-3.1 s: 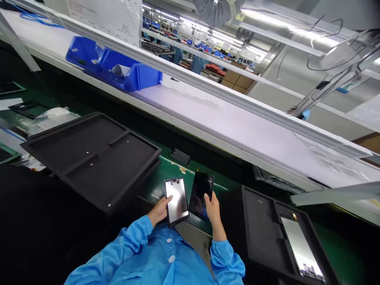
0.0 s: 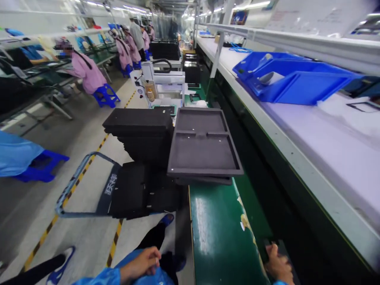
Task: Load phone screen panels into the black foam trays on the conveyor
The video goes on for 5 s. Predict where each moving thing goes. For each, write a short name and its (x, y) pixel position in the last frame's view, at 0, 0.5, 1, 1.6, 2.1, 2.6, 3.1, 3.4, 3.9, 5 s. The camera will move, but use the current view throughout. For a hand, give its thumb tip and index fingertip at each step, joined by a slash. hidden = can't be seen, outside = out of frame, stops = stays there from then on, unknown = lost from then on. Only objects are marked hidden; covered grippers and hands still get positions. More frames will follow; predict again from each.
phone screen panel with silver back: (278, 255) (286, 265) (285, 265) outside hidden hidden hidden hidden hidden hidden
left hand: (160, 260)/(159, 259) (162, 247)/(159, 246) (184, 240)/(184, 239) outside unknown
right hand: (266, 264)/(267, 247) (276, 279)/(274, 260) (289, 263)/(291, 260) outside unknown

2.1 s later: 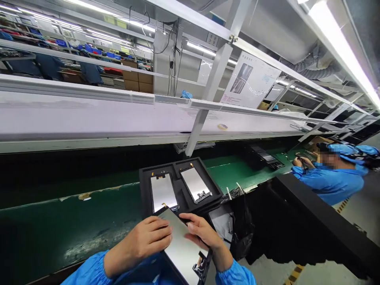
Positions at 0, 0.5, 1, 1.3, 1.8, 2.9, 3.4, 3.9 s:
phone screen panel with silver back: (183, 247) (193, 203) (197, 206) (202, 211) (200, 192) (207, 186) (196, 181) (195, 180)
left hand: (163, 242)/(174, 240) (179, 206)/(178, 197) (185, 198)/(188, 193) (192, 198)/(195, 193) (190, 189)/(192, 183) (187, 186)/(185, 178) (191, 181)/(190, 175) (193, 181)/(188, 174)
right hand: (188, 224)/(181, 216) (202, 208)/(203, 196) (210, 200)/(210, 190) (201, 207)/(197, 194) (214, 190)/(213, 179) (208, 187)/(210, 177) (202, 183)/(203, 176) (202, 182)/(201, 175)

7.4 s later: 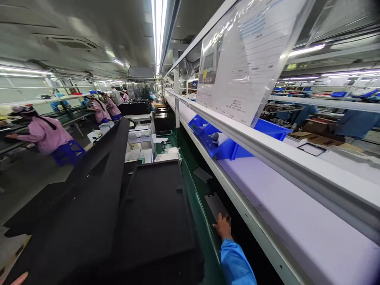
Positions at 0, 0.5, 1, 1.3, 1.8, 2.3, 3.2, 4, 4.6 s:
phone screen panel with silver back: (217, 207) (221, 210) outside hidden hidden hidden hidden hidden hidden
right hand: (217, 225)/(221, 215) (219, 222)/(222, 216) outside unknown

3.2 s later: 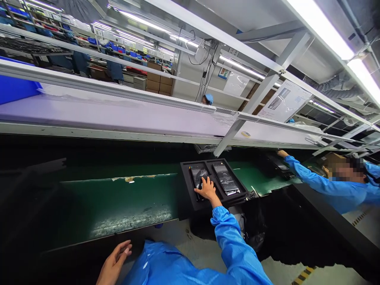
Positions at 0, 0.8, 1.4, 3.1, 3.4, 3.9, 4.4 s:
black foam tray: (24, 198) (24, 198) (24, 198) (217, 186) stops
left hand: (129, 246)/(131, 242) (124, 248)/(127, 244) outside (191, 187)/(190, 182) (190, 188)/(189, 184) stops
right hand: (195, 190)/(203, 178) (194, 189)/(202, 176) (167, 178)/(170, 167) (241, 182)/(235, 177) (240, 184)/(234, 179) (240, 185)/(235, 182) (239, 187)/(236, 184)

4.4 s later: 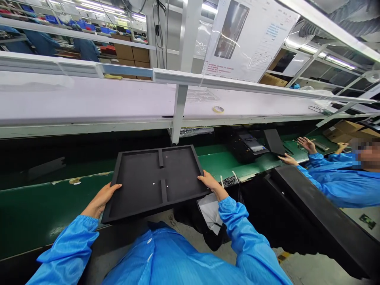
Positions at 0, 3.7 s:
phone screen panel with silver back: (46, 167) (173, 173)
black foam tray: (156, 181) (145, 184)
left hand: (124, 186)/(124, 182) (163, 226)/(170, 227)
right hand: (198, 178)/(196, 174) (184, 174)/(185, 167)

